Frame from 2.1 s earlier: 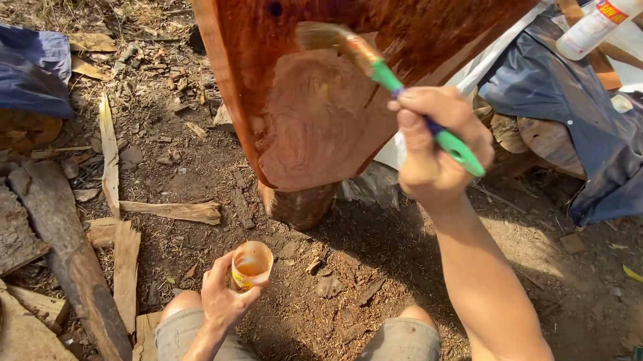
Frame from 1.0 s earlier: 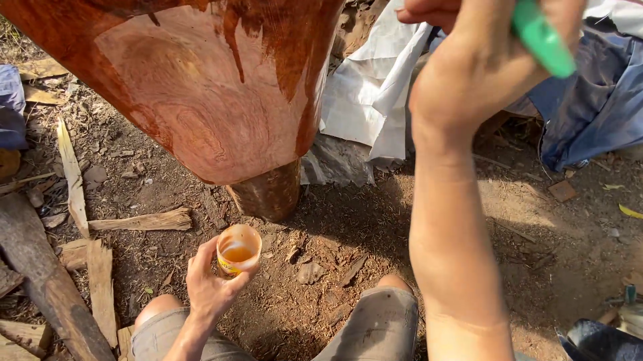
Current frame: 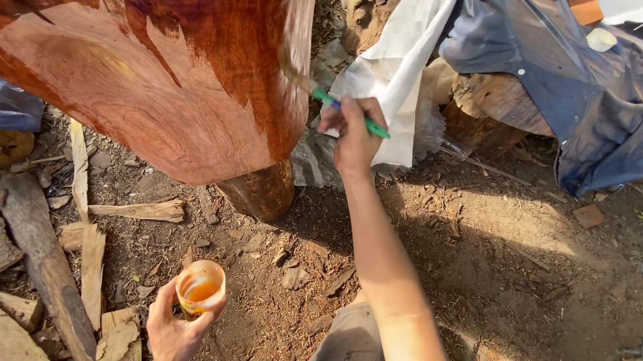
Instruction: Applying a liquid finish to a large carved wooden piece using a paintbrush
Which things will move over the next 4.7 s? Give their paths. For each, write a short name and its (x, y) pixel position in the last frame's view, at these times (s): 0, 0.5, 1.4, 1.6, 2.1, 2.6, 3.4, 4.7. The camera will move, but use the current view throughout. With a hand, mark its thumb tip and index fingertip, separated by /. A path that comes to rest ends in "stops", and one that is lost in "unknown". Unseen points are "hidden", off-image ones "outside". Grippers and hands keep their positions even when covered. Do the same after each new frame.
green and blue handled paintbrush: (328, 98) (308, 33) (233, 191) (218, 121) (218, 78) (221, 130) (278, 200) (216, 163)
small plastic cup with yellow 502 label: (201, 289) (215, 277) (231, 203) (210, 150) (146, 169) (153, 206) (173, 235) (171, 246)
left hand: (220, 305)/(186, 278) (232, 293)/(199, 265) (254, 216)/(221, 179) (229, 174)/(189, 138) (168, 193)/(130, 151) (177, 225)/(136, 190) (192, 256)/(159, 219) (187, 264)/(165, 231)
right hand: (348, 99)/(345, 113) (329, 46)/(336, 66) (218, 176)/(245, 190) (211, 102)/(230, 127) (225, 51)/(241, 85) (223, 114)/(229, 139) (283, 200)/(279, 206) (225, 175)/(230, 186)

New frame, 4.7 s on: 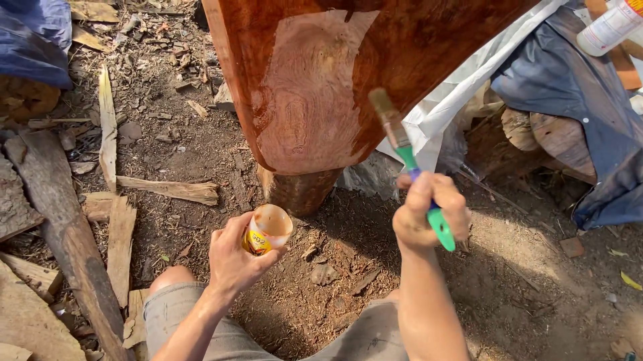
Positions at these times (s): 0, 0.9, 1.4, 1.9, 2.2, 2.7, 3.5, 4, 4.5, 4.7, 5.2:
green and blue handled paintbrush: (410, 163) (427, 108) (435, 128) (344, 194) (323, 181) (386, 67) (338, 133) (330, 125) (334, 97) (379, 109) (374, 110)
small plastic cup with yellow 502 label: (267, 231) (259, 232) (259, 233) (275, 222) (302, 183) (272, 137) (235, 197) (232, 209) (235, 212) stops
left hand: (284, 250)/(259, 215) (276, 252)/(249, 217) (274, 253)/(252, 220) (287, 239)/(265, 204) (315, 205)/(297, 159) (285, 167)/(253, 122) (256, 216)/(222, 180) (251, 229)/(219, 193) (260, 230)/(224, 196) (258, 231)/(224, 197) (257, 237)/(223, 200)
right hand: (425, 176)/(417, 186) (413, 128)/(411, 126) (429, 162)/(425, 147) (346, 208)/(338, 205) (318, 189)/(308, 183) (392, 96)/(392, 89) (356, 150)/(350, 147) (352, 142)/(342, 139) (360, 122)/(342, 123) (385, 151)/(377, 145) (385, 157)/(384, 141)

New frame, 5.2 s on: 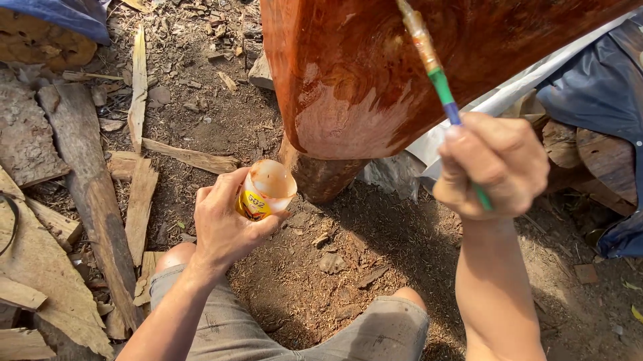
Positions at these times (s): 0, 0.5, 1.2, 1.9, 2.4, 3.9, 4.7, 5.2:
green and blue handled paintbrush: (445, 95) (326, 156) (332, 157) (376, 177) (353, 176) outside outside outside
small plastic cup with yellow 502 label: (265, 191) (257, 194) (259, 195) (263, 205) (269, 198) (282, 198) (271, 192) (266, 200)
left hand: (284, 214)/(256, 172) (275, 215)/(243, 176) (277, 216)/(247, 175) (280, 226)/(251, 188) (283, 222)/(260, 180) (295, 219)/(276, 180) (280, 213)/(264, 175) (277, 220)/(261, 185)
right hand: (446, 147)/(449, 130) (338, 182)/(328, 174) (345, 184)/(333, 177) (385, 198)/(371, 193) (361, 194)/(352, 191) outside unknown

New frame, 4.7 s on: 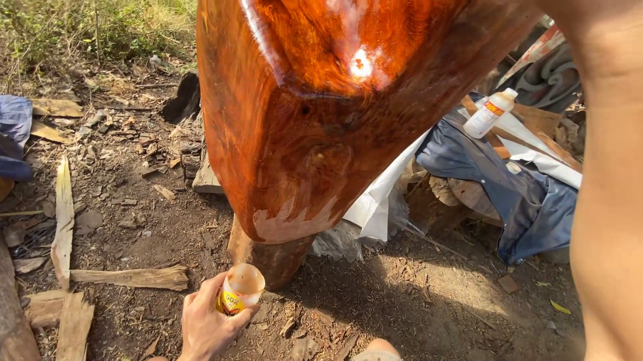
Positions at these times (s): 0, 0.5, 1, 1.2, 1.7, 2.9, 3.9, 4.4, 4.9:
green and blue handled paintbrush: (455, 54) (444, 48) (315, 100) (428, 146) (344, 260) (329, 262) (354, 258) (307, 274) (266, 300)
small plastic cup with yellow 502 label: (240, 290) (237, 298) (242, 308) (242, 310) (256, 309) (244, 273) hidden hidden hidden
left hand: (253, 307)/(230, 275) (252, 316)/(229, 285) (260, 325)/(234, 292) (259, 327)/(234, 295) (268, 328)/(249, 292) (259, 284)/(230, 261) unknown

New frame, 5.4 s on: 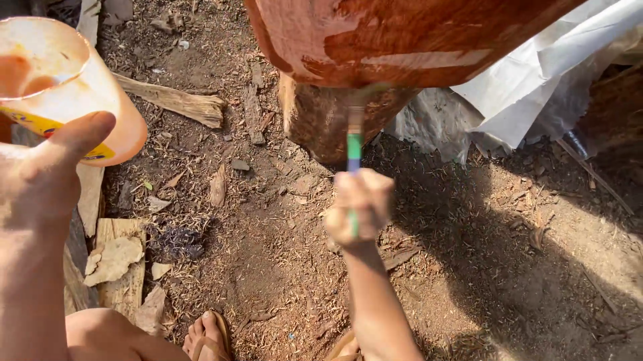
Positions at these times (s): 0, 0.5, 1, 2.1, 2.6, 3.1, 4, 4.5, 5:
green and blue handled paintbrush: (354, 152) (407, 172) (403, 174) (525, 137) (508, 114) (521, 138) (405, 196) outside (553, 80)
small plastic cup with yellow 502 label: (62, 92) (49, 64) (93, 55) hidden hidden (142, 106) (290, 163) (402, 86) (260, 131)
left hand: (98, 121)/(30, 62) (108, 89)/(4, 35) (136, 83)/(57, 31) unknown
right hand: (354, 197)/(346, 184) (391, 206)/(394, 199) (380, 203)/(378, 198) (502, 166)/(498, 156) (511, 139)/(508, 135) (520, 167)/(518, 161) (421, 223)/(426, 209) outside (562, 141)/(561, 139)

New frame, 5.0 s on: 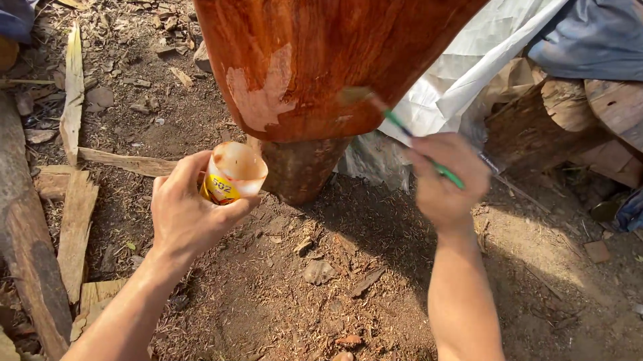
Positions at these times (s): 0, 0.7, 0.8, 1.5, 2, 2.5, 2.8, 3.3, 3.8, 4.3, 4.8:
green and blue handled paintbrush: (398, 122) (366, 165) (355, 144) (376, 111) (358, 100) (365, 83) (338, 110) (339, 139) (264, 154) (247, 131) (309, 101)
small plastic cup with yellow 502 label: (233, 174) (222, 172) (225, 172) (209, 172) (203, 169) (210, 168) (204, 167) (204, 164) (189, 160) (180, 150) (173, 150)
left hand: (257, 200)/(219, 158) (244, 194)/(208, 154) (248, 195)/(211, 155) (233, 197)/(193, 156) (226, 194)/(189, 155) (231, 191)/(196, 154) (225, 189)/(191, 151) (223, 188)/(190, 146) (211, 182)/(172, 141) (202, 172)/(163, 135) (197, 169)/(157, 140)
right hand: (414, 154)/(410, 153) (383, 182)/(380, 178) (372, 167)/(367, 164) (393, 135)/(392, 135) (378, 132)/(380, 131) (375, 128)/(373, 127) (353, 141)/(354, 138) (356, 178)/(349, 167) (280, 182)/(273, 174) (254, 167)/(253, 156) (309, 167)/(304, 144)

